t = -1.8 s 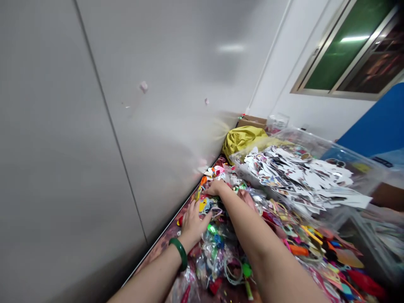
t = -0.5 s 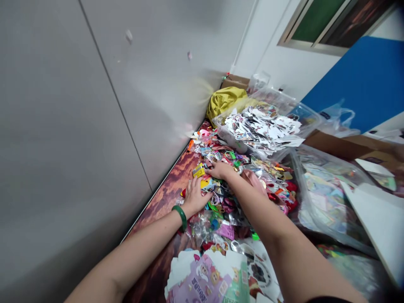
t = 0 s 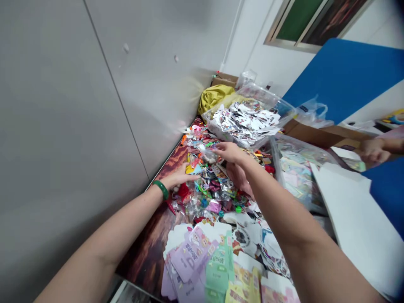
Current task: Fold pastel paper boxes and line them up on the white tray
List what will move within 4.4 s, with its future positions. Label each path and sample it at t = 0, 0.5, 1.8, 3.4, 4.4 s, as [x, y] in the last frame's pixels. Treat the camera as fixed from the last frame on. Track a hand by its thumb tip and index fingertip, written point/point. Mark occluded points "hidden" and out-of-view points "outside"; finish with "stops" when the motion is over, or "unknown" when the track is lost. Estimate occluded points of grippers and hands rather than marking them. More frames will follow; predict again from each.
white cardboard tray: [357, 223] [357, 223] [357, 223] [372, 232] [371, 229]
pile of colorful packaged trinkets: [208, 181] [206, 178] [211, 181] [212, 175] [221, 183]
right hand: [213, 153]/[214, 150] [230, 147]/[229, 149] [247, 177]/[245, 175] outside outside

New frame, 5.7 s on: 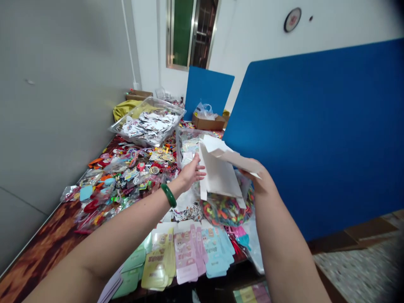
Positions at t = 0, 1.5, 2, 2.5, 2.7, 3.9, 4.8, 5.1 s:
white cardboard tray: [237, 162] outside outside outside outside outside outside outside
left hand: [198, 153]/[205, 159] [75, 236]/[81, 231] [77, 237]/[105, 225] [102, 247]/[112, 222] [115, 234]/[113, 230] [124, 224]/[128, 225] [121, 219]/[134, 223] [125, 222]/[136, 221]
right hand: [236, 162]/[235, 161] [135, 213]/[140, 216] [139, 219]/[150, 205] [144, 225]/[153, 216] [148, 219]/[154, 216] [148, 216]/[146, 216] [140, 220]/[141, 217] [134, 221]/[136, 219]

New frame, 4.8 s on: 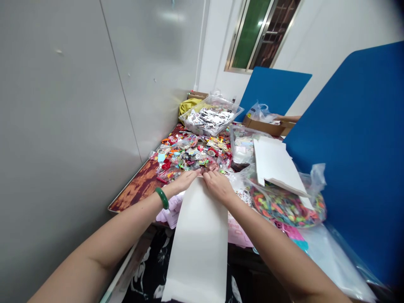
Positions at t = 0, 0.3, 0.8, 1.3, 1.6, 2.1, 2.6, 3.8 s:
white cardboard tray: [199, 238] [198, 240] [187, 150] [220, 198] [191, 236] [196, 238] [200, 234] [204, 233]
left hand: [200, 170]/[203, 179] [203, 173]/[205, 178] [124, 121]/[134, 124] [155, 241]/[171, 215] [181, 173]/[181, 164] [203, 169]/[201, 173] [195, 167]/[195, 168] [196, 180]/[195, 179]
right hand: [207, 179]/[206, 179] [204, 177]/[203, 178] [246, 202]/[248, 217] [265, 175]/[275, 164] [212, 188]/[211, 178] [214, 183]/[213, 185] [218, 181]/[221, 185] [221, 180]/[226, 188]

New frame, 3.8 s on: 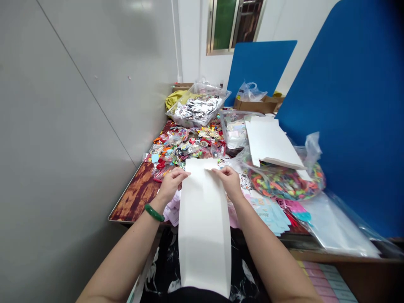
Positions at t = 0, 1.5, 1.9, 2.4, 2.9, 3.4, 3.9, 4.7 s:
white cardboard tray: [204, 226] [208, 232] [207, 233] [206, 234] [188, 219] [107, 220] [122, 198] [127, 201]
left hand: [189, 174]/[188, 174] [199, 177]/[200, 180] [199, 175]/[198, 181] [196, 171]/[200, 173] [183, 188]/[184, 178] [111, 201]/[112, 200] [119, 184]/[120, 188] [122, 187]/[125, 185]
right hand: [214, 169]/[221, 176] [212, 176]/[211, 177] [214, 175]/[212, 175] [207, 175]/[206, 175] [200, 157]/[202, 158] [167, 169]/[169, 170] [201, 165]/[202, 168] [168, 166]/[165, 165]

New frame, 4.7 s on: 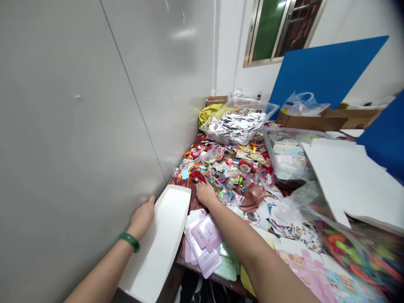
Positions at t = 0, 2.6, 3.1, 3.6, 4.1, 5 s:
white cardboard tray: [357, 181] [390, 178] [348, 249] [275, 258] [240, 253] [247, 283]
pile of colorful packaged trinkets: [224, 168] [240, 197] stops
left hand: [152, 206]/[154, 203] [388, 177]/[386, 172] [302, 137]/[308, 141] [302, 201]/[285, 186] [243, 182]/[238, 179] [238, 202]/[239, 200]
right hand: [199, 188]/[196, 187] outside outside outside/[392, 208] [290, 207]/[285, 207] [282, 208]/[287, 214]

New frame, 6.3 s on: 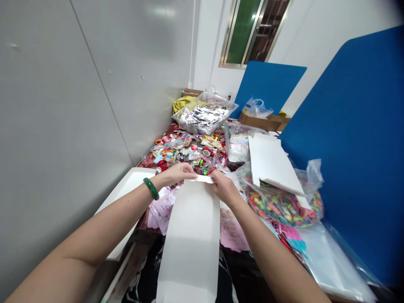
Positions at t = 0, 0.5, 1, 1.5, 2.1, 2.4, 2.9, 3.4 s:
white cardboard tray: [192, 242] [190, 237] [189, 240] [189, 241] [217, 161] [212, 221] [199, 236] [189, 234]
left hand: [198, 175]/[195, 175] [197, 175]/[196, 178] [191, 175]/[195, 176] [189, 177]/[198, 175] unknown
right hand: [212, 180]/[209, 180] [207, 178]/[207, 178] [211, 177]/[209, 178] [195, 172]/[195, 172] [267, 186]/[264, 183] [246, 172]/[244, 167] [224, 180]/[226, 179] [212, 182]/[216, 186]

